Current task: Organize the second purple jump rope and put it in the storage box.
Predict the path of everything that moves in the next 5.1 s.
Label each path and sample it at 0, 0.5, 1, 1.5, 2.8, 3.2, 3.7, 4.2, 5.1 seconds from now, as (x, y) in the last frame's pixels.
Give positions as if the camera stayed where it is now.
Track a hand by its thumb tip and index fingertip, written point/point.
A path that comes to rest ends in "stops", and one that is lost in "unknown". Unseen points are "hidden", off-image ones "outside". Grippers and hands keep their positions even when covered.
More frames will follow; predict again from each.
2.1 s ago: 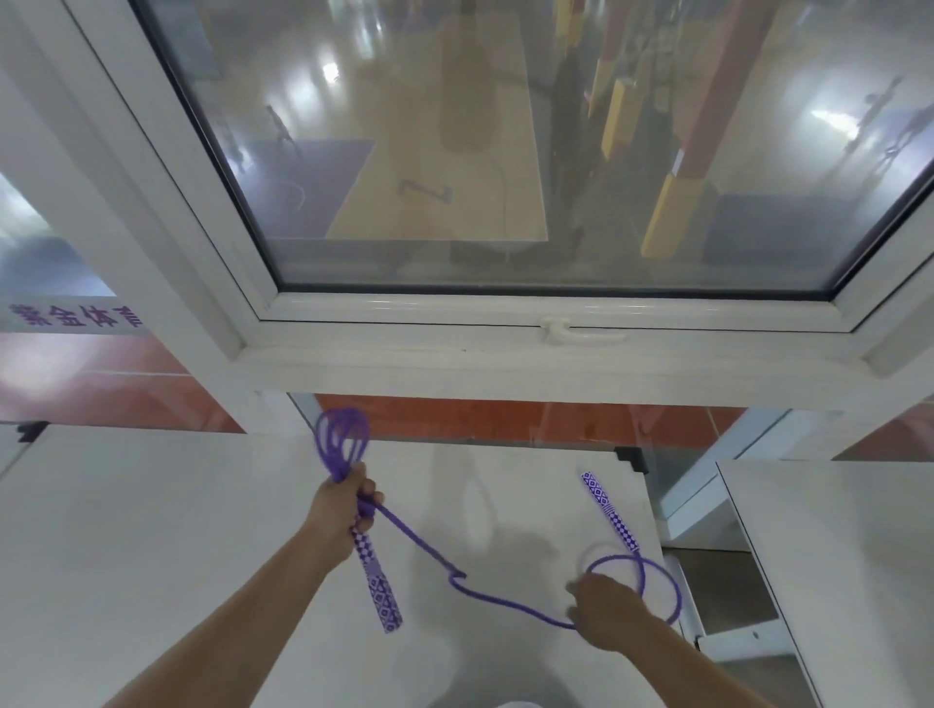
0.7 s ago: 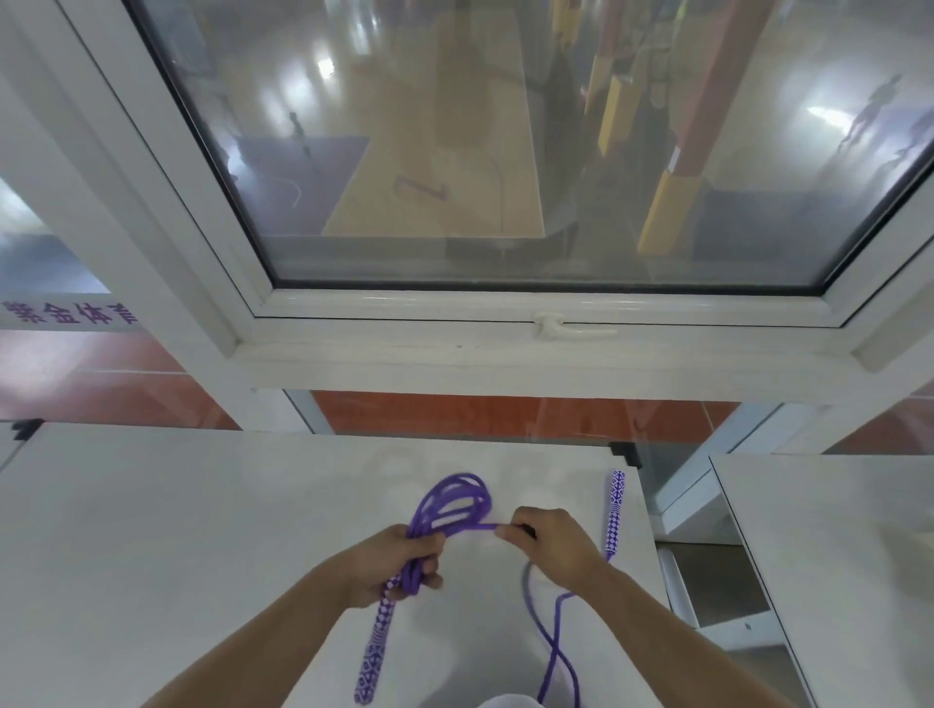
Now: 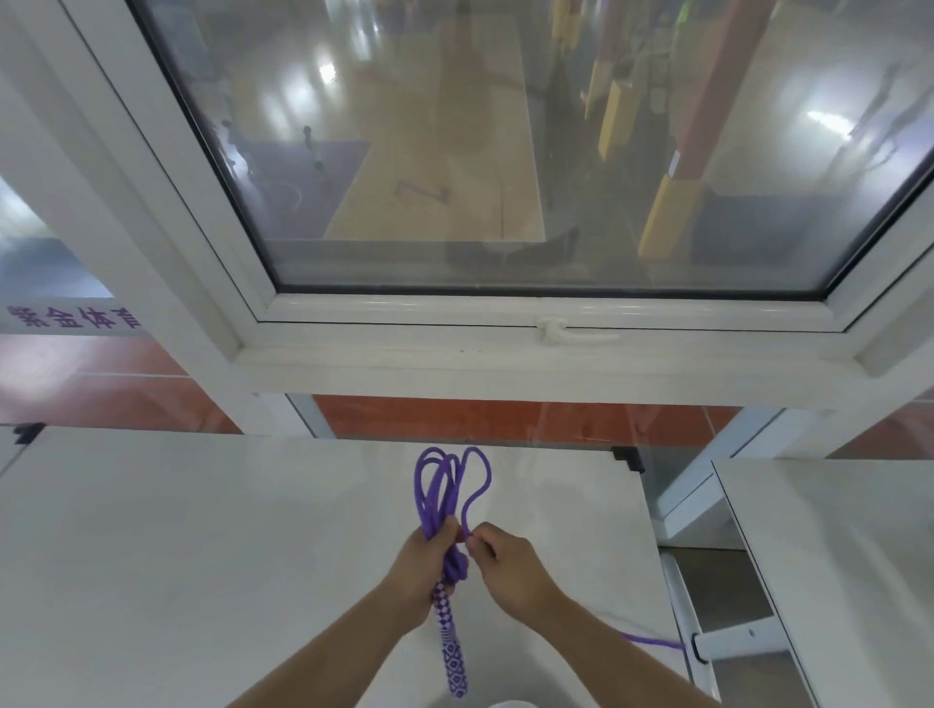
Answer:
purple jump rope with patterned handles: (444, 528) (413, 509) (461, 541) (414, 520) (426, 527) (430, 523) (446, 538) (431, 478) (444, 472)
left hand: (452, 520)/(464, 546) (426, 498)/(434, 516) (482, 539)/(481, 570) (429, 514)/(436, 528) (444, 524)/(443, 543) (445, 543)/(434, 549) (437, 556)/(428, 565) (447, 495)/(435, 510) (440, 481)/(432, 483)
right hand: (474, 538)/(476, 559) (488, 568)/(494, 589) (485, 544)/(492, 562) (518, 532)/(533, 553) (473, 568)/(478, 587) (495, 532)/(486, 542) (457, 556)/(477, 565) (495, 510)/(488, 530) (500, 532)/(516, 551)

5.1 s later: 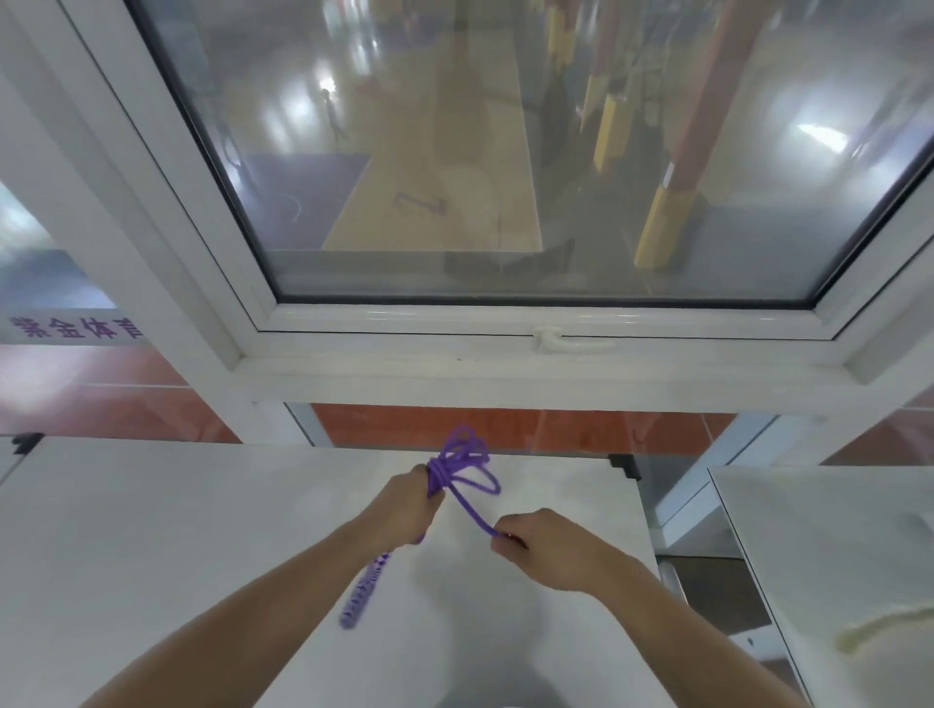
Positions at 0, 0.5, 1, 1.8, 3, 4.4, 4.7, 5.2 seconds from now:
purple jump rope with patterned handles: (442, 479) (455, 480) (474, 574) (433, 491) (458, 490) (480, 532) (483, 537) (471, 548)
left hand: (438, 488)/(430, 490) (469, 498)/(460, 502) (458, 578)/(450, 571) (443, 512)/(443, 511) (447, 513)/(448, 521) (496, 566)/(492, 559) (489, 579)/(490, 571) (472, 598)/(478, 585)
right hand: (497, 538)/(513, 556) (509, 502)/(510, 517) (472, 544)/(475, 544) (460, 527)/(473, 546) (478, 518)/(484, 514) (499, 495)/(485, 514) (508, 500)/(493, 521) (508, 498)/(491, 525)

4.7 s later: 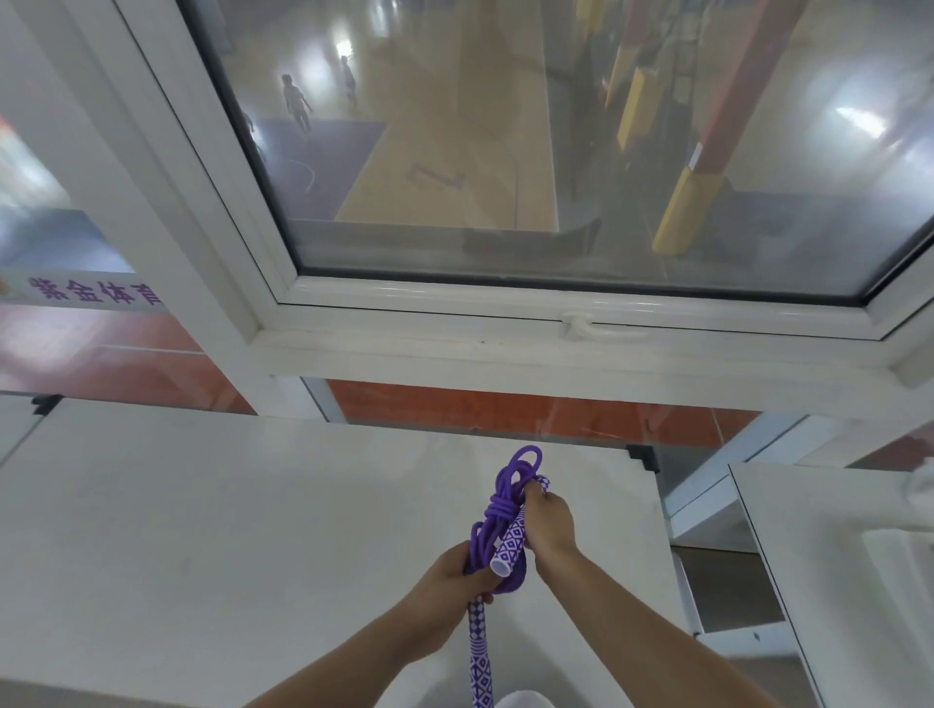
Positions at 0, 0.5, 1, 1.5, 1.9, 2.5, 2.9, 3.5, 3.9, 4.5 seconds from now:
purple jump rope with patterned handles: (504, 526) (492, 536) (474, 542) (436, 549) (398, 565) (336, 587) (219, 650) outside outside outside
left hand: (512, 571)/(511, 561) (494, 589)/(498, 575) (456, 575)/(458, 578) (423, 578)/(418, 588) (401, 600)/(401, 604) (352, 616)/(371, 622) (223, 679)/(242, 649) outside outside outside
right hand: (529, 489)/(512, 509) (529, 487)/(511, 513) (497, 510)/(495, 507) (455, 519)/(457, 552) (391, 558)/(391, 563) (331, 599)/(338, 548) (267, 641)/(273, 632) outside outside outside

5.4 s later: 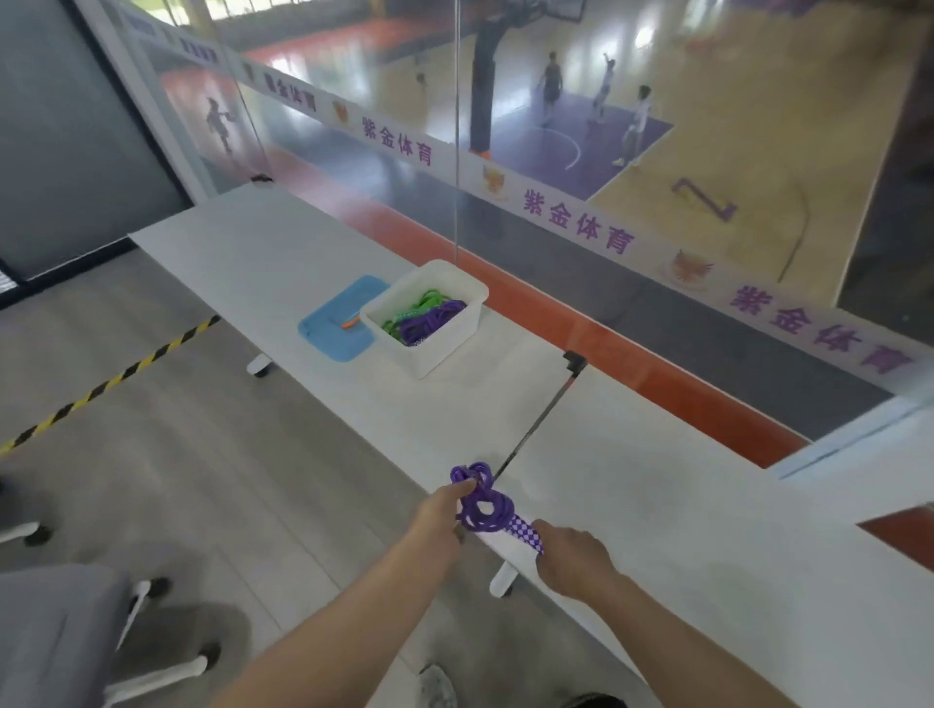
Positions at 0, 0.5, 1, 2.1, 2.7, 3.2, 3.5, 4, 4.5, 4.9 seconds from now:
purple jump rope with patterned handles: (490, 509) (480, 463) (493, 400) (426, 289) (425, 296) (425, 308) (423, 307) (433, 310) (432, 323) (431, 313)
left hand: (483, 487)/(475, 493) (434, 451)/(442, 452) (444, 386)/(452, 385) (402, 283)/(417, 278) (396, 313)/(409, 285) (404, 317)/(421, 294) (407, 320)/(426, 295) (421, 298)/(438, 282) (428, 319)/(448, 291) (419, 296)/(434, 289)
right hand: (545, 555)/(540, 543) (559, 500)/(552, 485) (566, 435)/(560, 426) (433, 279)/(423, 288) (413, 276)/(431, 271) (413, 311)/(428, 290) (420, 302)/(429, 292) (435, 309)/(457, 302) (431, 320)/(454, 308) (433, 305)/(456, 295)

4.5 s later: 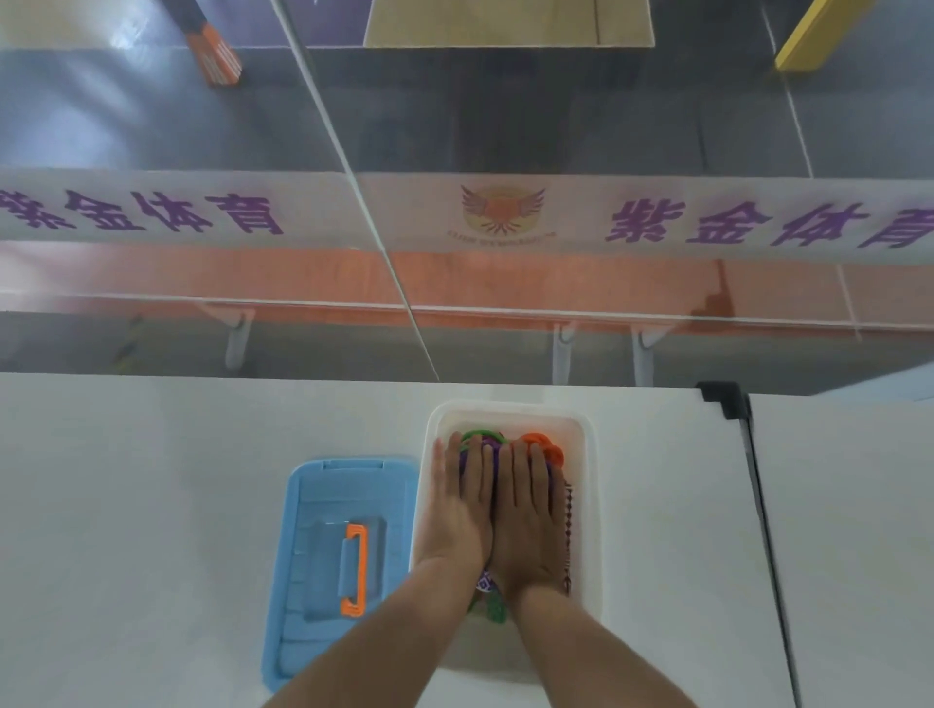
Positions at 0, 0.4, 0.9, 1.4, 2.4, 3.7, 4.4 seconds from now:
purple jump rope with patterned handles: (492, 504) (500, 516) (468, 531) (468, 531) hidden hidden hidden
blue lid with orange handle: (343, 568) (343, 568) (343, 568) (342, 577) (502, 559) (624, 539) (718, 536)
white plastic storage box: (506, 537) (506, 537) (506, 537) (506, 537) hidden (617, 548) (704, 545)
left hand: (485, 507)/(489, 442) (480, 531)/(478, 476) (288, 632)/(274, 634) (232, 614)/(249, 632) (418, 565)/(409, 578) (617, 707)/(575, 558) (724, 697)/(665, 557)
right hand: (489, 505)/(506, 451) (494, 500)/(511, 444) (306, 591)/(307, 630) (356, 581)/(342, 605) (533, 569)/(523, 599) (653, 652)/(664, 579) (798, 636)/(788, 553)

